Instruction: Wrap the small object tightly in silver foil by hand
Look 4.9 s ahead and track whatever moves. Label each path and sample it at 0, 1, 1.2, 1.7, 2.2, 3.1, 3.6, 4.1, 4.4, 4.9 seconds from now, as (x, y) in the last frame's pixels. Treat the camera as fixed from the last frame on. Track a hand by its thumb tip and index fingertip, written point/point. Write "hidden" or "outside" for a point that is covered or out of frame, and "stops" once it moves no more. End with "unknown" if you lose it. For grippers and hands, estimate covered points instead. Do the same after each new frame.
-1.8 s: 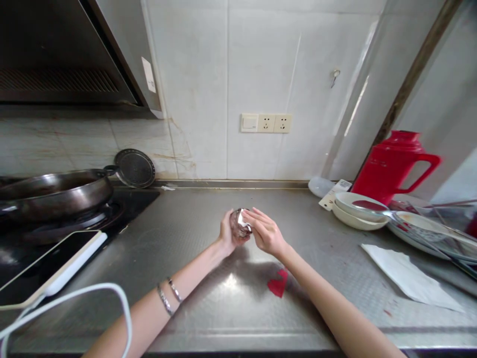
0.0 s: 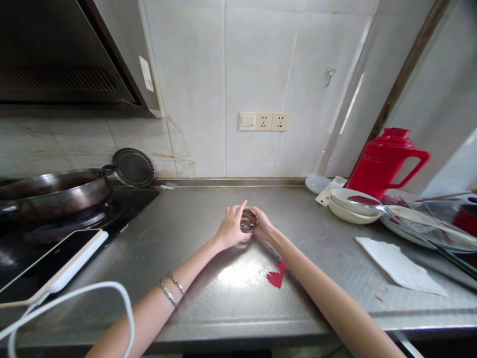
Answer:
left hand: (250, 234)/(246, 201) (250, 233)/(240, 212) (251, 235)/(243, 212) (250, 237)/(244, 213) (254, 236)/(245, 218) (254, 233)/(250, 216) (257, 233)/(253, 218) (255, 232)/(245, 212) stops
right hand: (247, 208)/(245, 211) (245, 211)/(241, 209) (247, 209)/(243, 210) (244, 211)/(241, 212) (250, 206)/(241, 211) (259, 202)/(245, 205) (259, 203)/(246, 206) unknown

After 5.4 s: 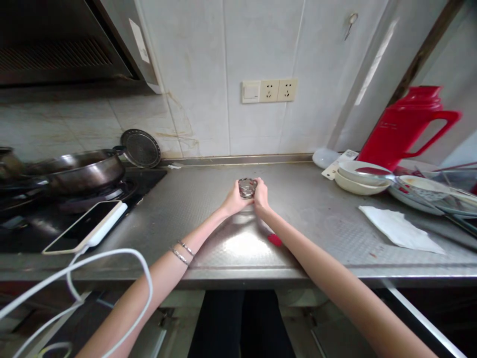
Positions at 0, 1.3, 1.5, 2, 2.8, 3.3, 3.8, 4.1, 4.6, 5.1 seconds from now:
left hand: (256, 202)/(248, 183) (256, 195)/(254, 186) (255, 194)/(254, 187) (255, 194)/(249, 185) (256, 197)/(251, 185) (255, 194)/(245, 182) (255, 196)/(245, 183) (256, 197)/(251, 183) (255, 201)/(256, 188) (255, 200)/(253, 188)
right hand: (257, 179)/(249, 179) (267, 178)/(256, 178) (265, 176)/(253, 178) (263, 178)/(250, 182) (265, 175)/(251, 179) (263, 175)/(251, 177) (266, 175)/(254, 174) (265, 175)/(251, 178) (266, 172)/(257, 180) (258, 172)/(246, 177)

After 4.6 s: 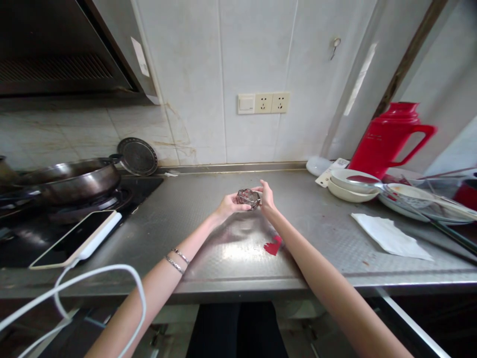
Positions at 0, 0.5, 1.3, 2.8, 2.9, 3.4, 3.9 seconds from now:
small round shiny faceted dish: (249, 199) (248, 197) (240, 194) (231, 189) (229, 188) (235, 192) (241, 197)
small folded white tissue: hidden hidden hidden (244, 194) (243, 195) (252, 183) hidden
left hand: (252, 209)/(252, 196) (251, 209)/(250, 197) (250, 205)/(238, 187) (240, 195)/(229, 189) (238, 193)/(228, 188) (242, 200)/(234, 188) (247, 208)/(241, 192)
right hand: (262, 180)/(254, 189) (254, 181)/(243, 186) (251, 186)/(243, 188) (242, 188)/(239, 190) (243, 189)/(242, 191) (253, 181)/(251, 179) (243, 191)/(232, 191)

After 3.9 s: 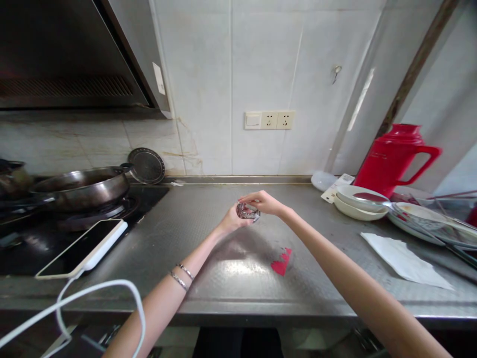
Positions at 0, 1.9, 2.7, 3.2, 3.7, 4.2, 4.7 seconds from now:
small round shiny faceted dish: (248, 211) hidden (245, 205) (240, 202) (240, 205) (244, 208) (260, 206)
small folded white tissue: hidden hidden hidden (259, 204) (252, 229) stops
right hand: (250, 205)/(239, 205) (258, 218)/(241, 214) (247, 216)/(232, 214) (269, 211)/(254, 206) (253, 218)/(249, 200) (250, 222)/(242, 203) (268, 221)/(259, 202)

